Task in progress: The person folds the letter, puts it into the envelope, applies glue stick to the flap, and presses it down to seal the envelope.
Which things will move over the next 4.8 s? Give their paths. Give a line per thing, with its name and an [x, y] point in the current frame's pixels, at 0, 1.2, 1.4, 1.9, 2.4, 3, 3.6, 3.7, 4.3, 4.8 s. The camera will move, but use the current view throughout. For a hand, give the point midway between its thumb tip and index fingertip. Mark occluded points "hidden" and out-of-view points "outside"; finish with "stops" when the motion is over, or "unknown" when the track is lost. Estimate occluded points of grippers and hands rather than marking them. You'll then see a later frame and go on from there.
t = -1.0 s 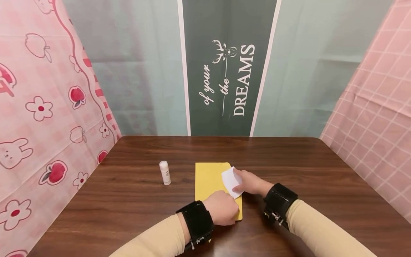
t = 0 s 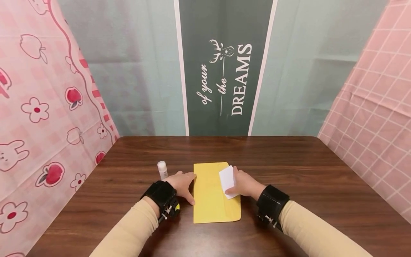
folded white letter: [228, 181] [226, 183] [227, 185] [228, 186] [227, 187] stops
right hand: [235, 181] [233, 185] [235, 184] [235, 184] [234, 185] [233, 188] [232, 187] [232, 187] stops

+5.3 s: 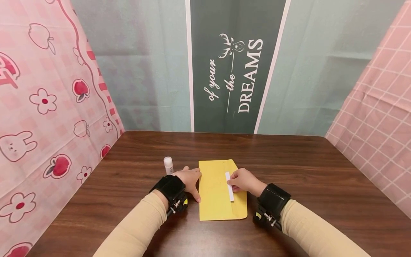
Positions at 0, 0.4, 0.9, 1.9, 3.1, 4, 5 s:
right hand: [233, 186] [232, 186] [231, 185] [229, 185] [226, 182] [227, 176] [227, 176]

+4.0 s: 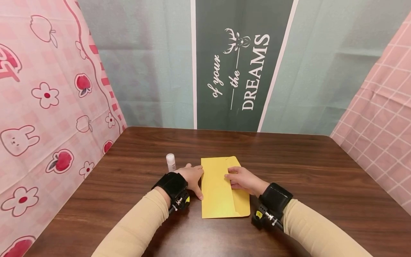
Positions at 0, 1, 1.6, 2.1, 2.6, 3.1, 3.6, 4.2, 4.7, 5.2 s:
white glue stick: [171, 164] [171, 164] [171, 164] [171, 164] [171, 164] [177, 170] [191, 173] [217, 176] [219, 180] [222, 179]
translucent glue stick cap: [170, 157] [170, 157] [170, 157] [170, 157] [171, 158] [171, 159] [181, 162] [202, 169] [204, 173] [194, 171]
left hand: [208, 187] [208, 187] [208, 187] [209, 187] [192, 158] [177, 163] [188, 167] [211, 175] [211, 179] [200, 176]
right hand: [231, 175] [230, 175] [232, 193] [231, 194] [232, 192] [232, 192] [226, 184] [214, 182] [218, 185] [224, 184]

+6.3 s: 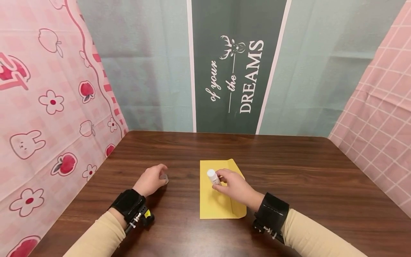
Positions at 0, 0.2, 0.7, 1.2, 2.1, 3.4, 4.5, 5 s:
white glue stick: [215, 179] [215, 179] [212, 174] [213, 168] [211, 167] [212, 168] stops
left hand: [169, 176] [169, 176] [210, 177] [217, 168] [215, 167] [216, 168] stops
right hand: [217, 186] [217, 186] [216, 179] [221, 180] stops

